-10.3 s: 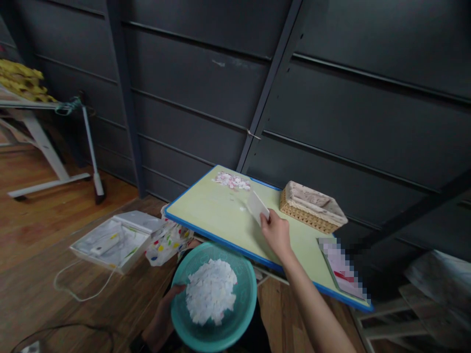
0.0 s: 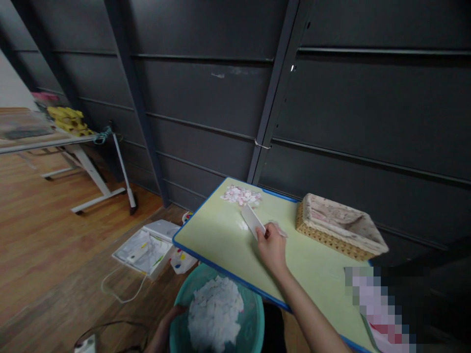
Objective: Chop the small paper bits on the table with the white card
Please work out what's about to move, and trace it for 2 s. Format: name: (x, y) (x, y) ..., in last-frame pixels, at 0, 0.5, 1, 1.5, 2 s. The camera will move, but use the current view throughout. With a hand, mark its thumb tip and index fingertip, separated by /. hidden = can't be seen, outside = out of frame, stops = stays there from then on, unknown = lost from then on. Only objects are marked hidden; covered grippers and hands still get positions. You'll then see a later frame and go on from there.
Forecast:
white card: (252, 221) (239, 225) (233, 250) (246, 253) (230, 278)
small clump of white paper bits: (242, 225) (229, 232) (231, 242) (232, 258) hidden
left hand: (187, 305)/(197, 308) (182, 296)/(191, 294) (181, 294)/(189, 288) (189, 296)/(197, 297) (189, 297)/(195, 298)
right hand: (260, 230)/(260, 237) (249, 232)/(251, 239) (255, 259)/(244, 258) (260, 261)/(259, 267) (251, 289)/(241, 290)

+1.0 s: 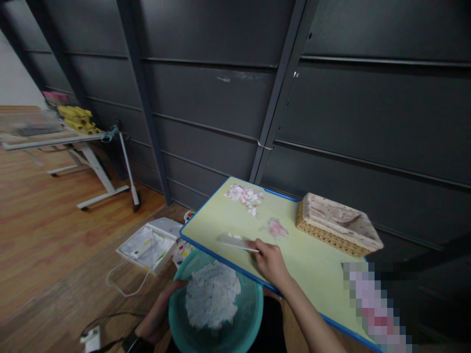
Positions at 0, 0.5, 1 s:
white card: (237, 243) (249, 246) (235, 267)
teal plastic bowl of paper scraps: (216, 303) (223, 309) (221, 308)
small clump of white paper bits: (235, 236) (236, 250) hidden
left hand: (188, 282)/(195, 278) (196, 284)/(203, 285) (196, 284)/(201, 286)
right hand: (257, 251)/(247, 250) (262, 253)/(261, 259) (254, 278)/(244, 278)

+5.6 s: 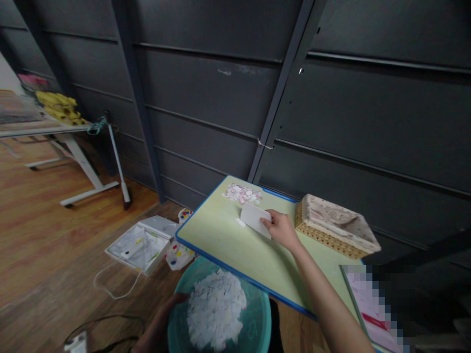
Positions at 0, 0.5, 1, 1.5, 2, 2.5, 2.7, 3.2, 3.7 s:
white card: (255, 220) (260, 227) (255, 223) (240, 245) (241, 247) (253, 216) (253, 219) (259, 227) (229, 253)
teal plastic bowl of paper scraps: (219, 312) (217, 313) (213, 311) (215, 308) (216, 309) (215, 307) (214, 307) (215, 308) (208, 308)
few white paper bits: (241, 223) (238, 226) (238, 226) (230, 240) (214, 258) stops
small white paper scrap: hidden hidden hidden (243, 221) (243, 221) (243, 221) (243, 221) (239, 230) (216, 252)
left hand: (183, 285)/(192, 277) (180, 286)/(189, 279) (179, 300)/(182, 291) (185, 289)/(192, 288) (188, 292)/(190, 292) (182, 295)/(184, 287) (177, 297)/(180, 282) (187, 291)/(189, 291) (180, 287)/(188, 283)
right hand: (264, 219)/(261, 216) (270, 230)/(266, 227) (263, 229)/(260, 226) (253, 255)/(243, 249) (257, 251)/(251, 251) (263, 224)/(260, 218) (264, 226)/(260, 221) (269, 234)/(266, 231) (243, 265)/(236, 259)

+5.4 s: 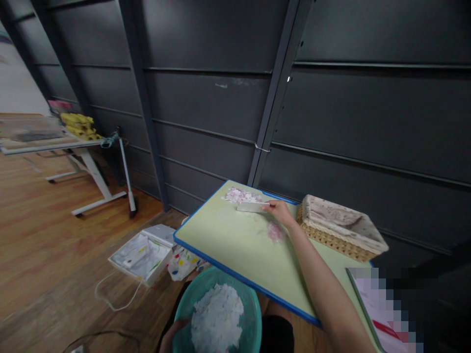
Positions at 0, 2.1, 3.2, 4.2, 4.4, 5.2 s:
white card: (252, 207) (270, 226) (255, 205) (253, 206) (257, 210) (262, 213)
teal plastic bowl of paper scraps: (218, 316) (204, 308) hidden (215, 314) stops
left hand: (189, 316)/(198, 320) (184, 307)/(188, 298) unknown
right hand: (262, 208)/(263, 211) (277, 231)/(277, 228) (262, 209)/(263, 198) (262, 211)/(261, 199) (266, 211)/(263, 200) (270, 210)/(268, 201)

